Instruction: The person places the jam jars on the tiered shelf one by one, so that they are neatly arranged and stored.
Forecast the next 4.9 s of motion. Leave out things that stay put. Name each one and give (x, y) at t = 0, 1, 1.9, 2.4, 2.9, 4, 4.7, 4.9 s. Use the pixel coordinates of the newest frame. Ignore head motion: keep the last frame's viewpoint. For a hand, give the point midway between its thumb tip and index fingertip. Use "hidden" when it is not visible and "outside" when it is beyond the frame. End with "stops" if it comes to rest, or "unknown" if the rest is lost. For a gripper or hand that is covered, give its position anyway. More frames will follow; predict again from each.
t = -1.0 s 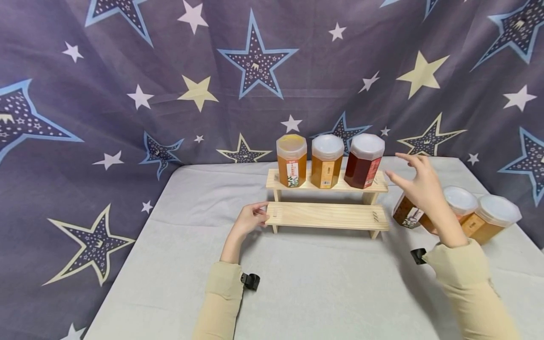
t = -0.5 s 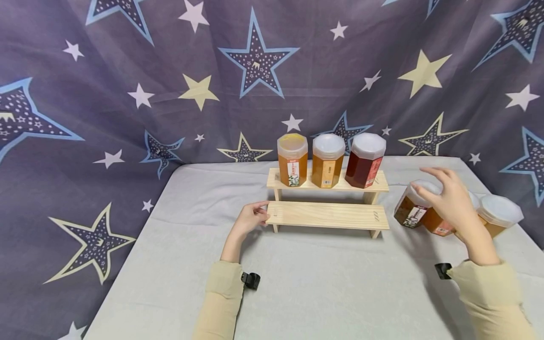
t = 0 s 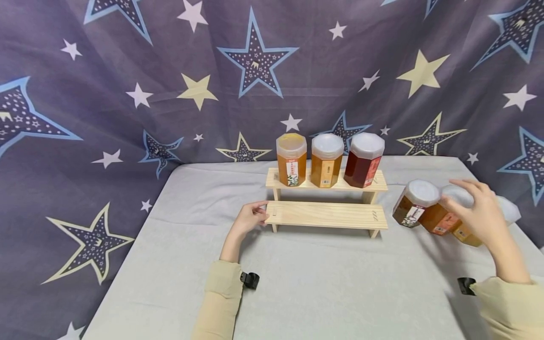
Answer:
golden jam jar with yellow label: (484, 221) (484, 221) (484, 221) (484, 220) (486, 222) (475, 234) (444, 226) (433, 224)
right hand: (440, 188) (478, 204) (483, 207) (482, 207) (479, 208) (472, 219) (439, 213) (428, 211)

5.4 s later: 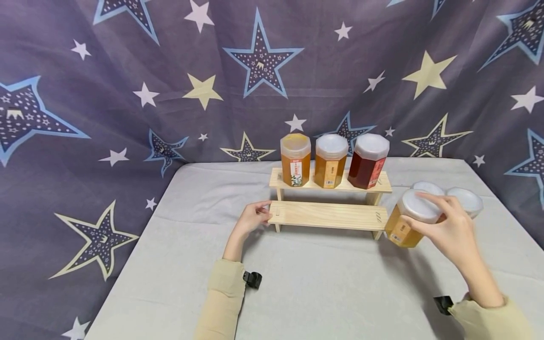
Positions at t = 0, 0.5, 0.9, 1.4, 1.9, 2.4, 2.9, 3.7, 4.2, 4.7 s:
golden jam jar with yellow label: (412, 219) (388, 214) (370, 210) (350, 207) (330, 204) (314, 201) (302, 200) (294, 199) stops
right hand: (405, 207) (381, 202) (363, 200) (342, 196) (321, 193) (302, 190) (289, 190) (282, 189) (296, 192) (320, 194)

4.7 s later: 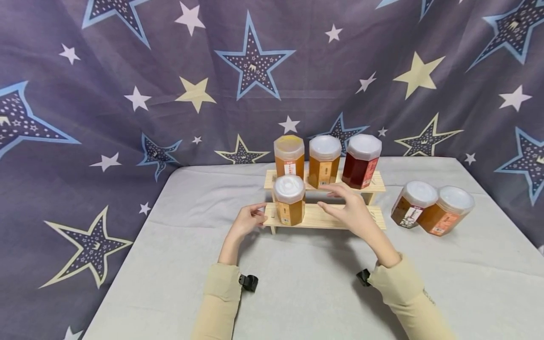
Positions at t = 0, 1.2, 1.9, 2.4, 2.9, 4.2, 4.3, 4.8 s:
amber jam jar with pink label: (445, 211) (445, 211) (445, 211) (443, 211) (444, 211) (449, 222) (447, 222) (433, 220)
right hand: (314, 195) (389, 192) (430, 192) (439, 195) (440, 196) (446, 206) (444, 206) (428, 205)

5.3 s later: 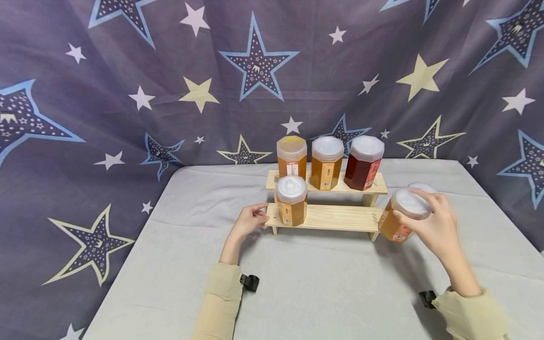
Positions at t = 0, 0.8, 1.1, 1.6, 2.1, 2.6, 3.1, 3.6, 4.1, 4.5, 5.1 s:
amber jam jar with pink label: (403, 215) (366, 208) (357, 206) (341, 205) (332, 203) (327, 203) stops
right hand: (398, 202) (359, 195) (347, 194) (331, 193) (321, 192) (316, 192) (320, 191) (332, 193) (348, 196) (364, 196) (393, 194)

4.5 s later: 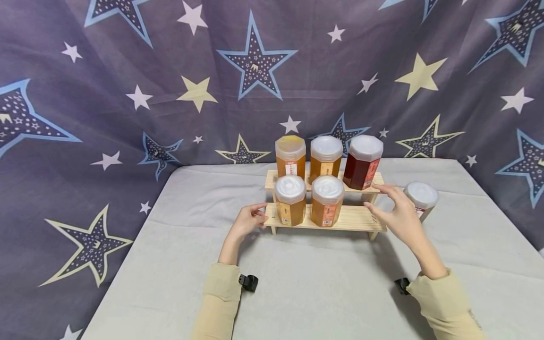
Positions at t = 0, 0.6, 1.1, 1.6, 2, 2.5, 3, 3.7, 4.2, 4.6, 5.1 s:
dark jam jar with white label: (416, 206) (416, 206) (416, 206) (414, 207) (414, 207) (414, 207) (414, 207) (413, 208) (413, 208) (410, 205) (392, 204)
right hand: (363, 196) (392, 194) (405, 191) (410, 191) (410, 192) (410, 193) (410, 193) (409, 195) (408, 195) (406, 192) (388, 192)

